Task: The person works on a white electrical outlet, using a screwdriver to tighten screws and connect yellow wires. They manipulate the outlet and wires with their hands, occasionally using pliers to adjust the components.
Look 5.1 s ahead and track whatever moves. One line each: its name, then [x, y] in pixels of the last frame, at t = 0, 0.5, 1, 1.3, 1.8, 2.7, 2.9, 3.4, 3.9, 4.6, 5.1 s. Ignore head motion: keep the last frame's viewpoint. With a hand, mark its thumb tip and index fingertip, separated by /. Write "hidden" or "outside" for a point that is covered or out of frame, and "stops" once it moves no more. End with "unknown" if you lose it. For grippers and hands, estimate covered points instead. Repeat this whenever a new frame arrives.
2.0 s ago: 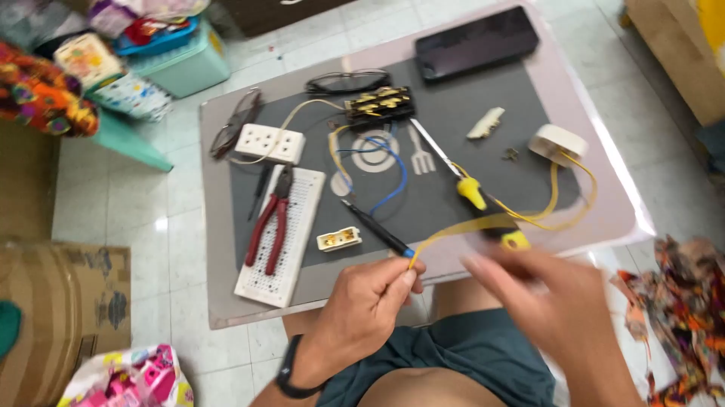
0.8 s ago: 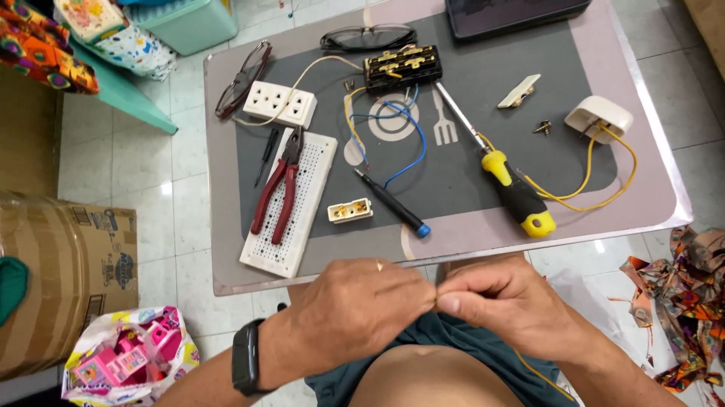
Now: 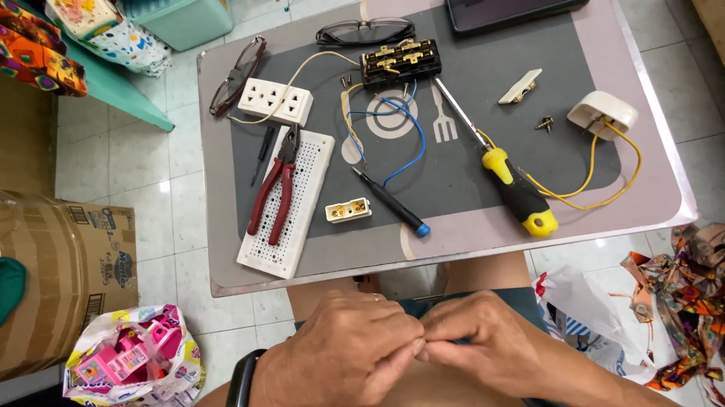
short loose yellow wire: [423, 329] [433, 361] [508, 317] [415, 228] [410, 226] [409, 225] [405, 224] [406, 214] [473, 301] [481, 296] [407, 224]
small white outlet module with brass contacts: [348, 210] [348, 210] [356, 211] [372, 220] [380, 222] [384, 223] [379, 224] [359, 220] [342, 206] [319, 204] [347, 240]
left hand: [410, 333]/[406, 350] [416, 352]/[399, 366] [350, 224]/[352, 205] [364, 232]/[378, 207] [374, 235]/[382, 212] [375, 234]/[390, 209] [375, 233]/[388, 211] [357, 230]/[362, 208] [331, 219]/[342, 198] [320, 221]/[318, 196] [343, 250]/[356, 228]
right hand: [413, 350]/[432, 361] [426, 369]/[431, 368] [444, 243]/[421, 233] [425, 229]/[417, 224] [422, 219]/[412, 234] [420, 221]/[413, 224] [416, 219]/[408, 221] [416, 214]/[411, 215] [432, 181]/[434, 184] [428, 178]/[428, 179] [421, 224]/[417, 225]

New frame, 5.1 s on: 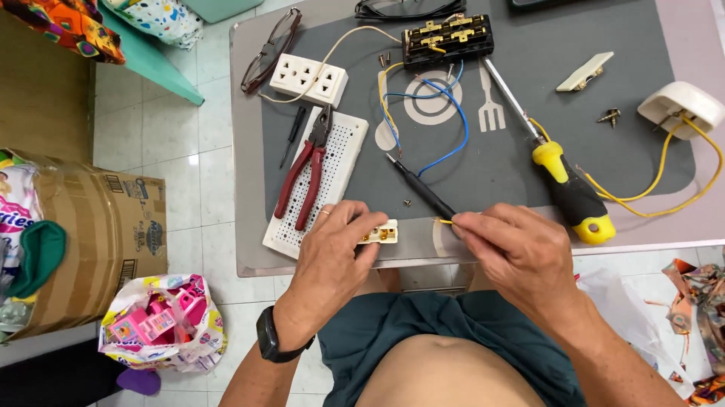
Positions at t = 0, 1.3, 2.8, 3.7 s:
short loose yellow wire: [445, 222] [585, 298] [659, 277] [609, 287]
large yellow and black screwdriver: [555, 168] [580, 162] [526, 212] [565, 197]
tiny brass terminal screw: [407, 203] hidden [366, 129] [370, 139]
left hand: [373, 241]/[388, 221] [394, 183]/[415, 170] [359, 132]/[346, 124] [360, 145]/[353, 128]
right hand: [461, 222]/[456, 223] [646, 204]/[632, 178] [586, 251]/[588, 219] [635, 225]/[663, 206]

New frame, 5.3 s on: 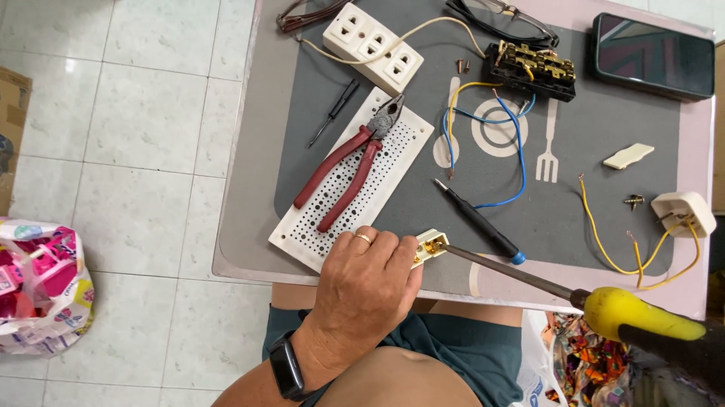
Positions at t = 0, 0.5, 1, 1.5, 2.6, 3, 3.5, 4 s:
short loose yellow wire: hidden hidden hidden hidden hidden hidden outside [685, 246]
small white outlet module with brass contacts: [427, 246] [428, 246] [427, 245] [422, 246] [430, 247] [439, 241] [462, 249] [467, 252]
large yellow and black screwdriver: hidden hidden [606, 277] [615, 256] [613, 260] [611, 265] [607, 218] [561, 192]
left hand: [415, 254]/[410, 243] [416, 258]/[409, 244] [415, 258]/[406, 242] [411, 250]/[401, 244] [413, 253]/[406, 255] [427, 253]/[429, 232] [453, 258]/[475, 237] [447, 264]/[471, 244]

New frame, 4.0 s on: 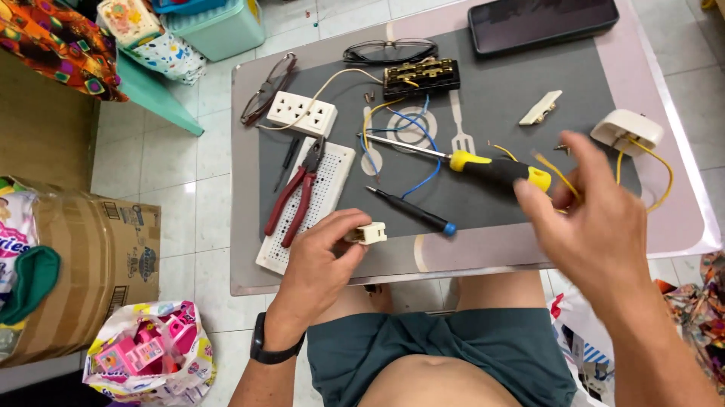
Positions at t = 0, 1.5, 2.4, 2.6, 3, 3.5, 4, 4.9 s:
short loose yellow wire: [557, 173] [422, 240] [417, 233] [426, 229] [506, 302] [424, 253] [410, 247] [445, 234]
small white outlet module with brass contacts: [368, 233] [388, 232] [391, 232] [387, 229] [371, 227] [371, 227] [375, 225] [388, 229]
small black screwdriver with blue cap: [415, 211] [415, 211] [415, 211] [415, 211] [392, 199] [325, 230] [339, 223] [348, 221]
left hand: [356, 246]/[370, 226] [385, 241]/[398, 220] [386, 241]/[397, 220] [384, 238]/[395, 217] [438, 236]/[452, 231] [314, 230]/[304, 208] [332, 220]/[332, 203] [395, 213]/[372, 197]
right hand: [527, 190]/[558, 143] [433, 238]/[424, 238] [428, 230]/[428, 245] [437, 229]/[433, 234] [533, 224]/[528, 207] [413, 260]/[406, 215] [395, 242]/[391, 218] [443, 237]/[428, 204]

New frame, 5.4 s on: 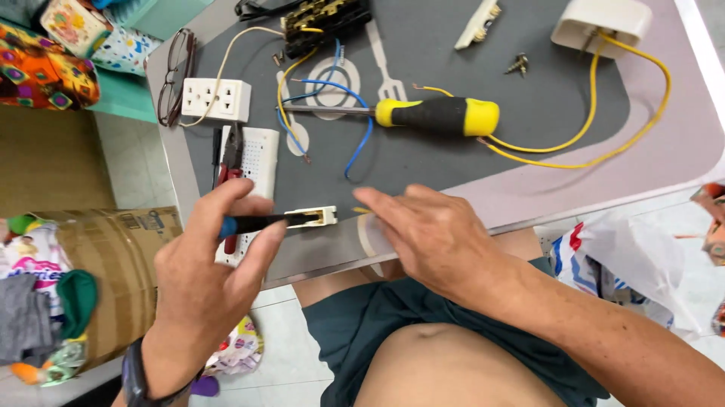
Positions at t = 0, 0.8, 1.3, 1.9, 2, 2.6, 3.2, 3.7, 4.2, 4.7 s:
short loose yellow wire: [362, 210] [352, 211] [349, 211] [349, 212] [350, 212] [351, 214] [354, 211] [361, 208] [398, 228] [398, 246]
small black screwdriver with blue cap: [261, 223] [259, 220] [263, 221] [273, 222] [273, 220] [270, 219] [275, 240] [248, 240] [291, 229] [283, 220]
left hand: [275, 227]/[247, 187] [254, 219]/[232, 192] [256, 222]/[231, 194] [269, 218]/[248, 195] [269, 215]/[249, 196] [262, 201]/[238, 184] [265, 257]/[264, 227] [270, 256]/[246, 226] [312, 241]/[313, 216] [306, 240]/[313, 209]
right hand: [383, 217]/[359, 191] [370, 198]/[385, 221] [365, 201]/[380, 222] [366, 198]/[380, 221] [370, 197]/[383, 224] [370, 195]/[384, 226] [367, 206]/[383, 221] [372, 197]/[382, 212] [369, 213]/[370, 227] [364, 230]/[367, 240]

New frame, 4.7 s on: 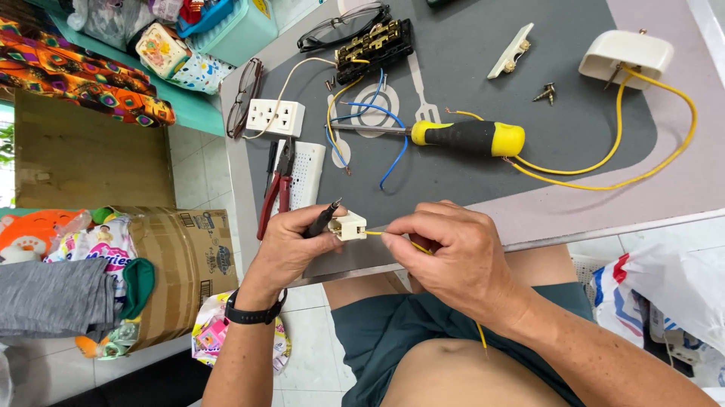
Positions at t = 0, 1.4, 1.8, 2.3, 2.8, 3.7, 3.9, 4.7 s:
short loose yellow wire: [419, 246] [446, 288] [455, 286] [449, 286] [445, 286] [455, 293] stops
small white outlet module with brass contacts: [348, 227] [386, 216] [407, 220] [417, 230] [409, 235] [392, 239] [386, 239] [384, 240]
small black screwdriver with blue cap: [321, 220] [333, 211] [322, 247] [329, 260] [336, 255] [320, 251] stops
left hand: [340, 239]/[347, 213] [341, 225]/[336, 193] [317, 264]/[309, 248] [314, 286]/[307, 280] [306, 287]/[315, 277] [305, 260]/[312, 241] [312, 264]/[313, 239] [304, 260]/[313, 245]
right hand: [390, 229]/[392, 238] [387, 238]/[385, 204] [423, 210]/[392, 201] [433, 216]/[398, 203] [425, 219]/[392, 211] [402, 257]/[391, 225] [398, 253]/[383, 226] [399, 254]/[381, 230]

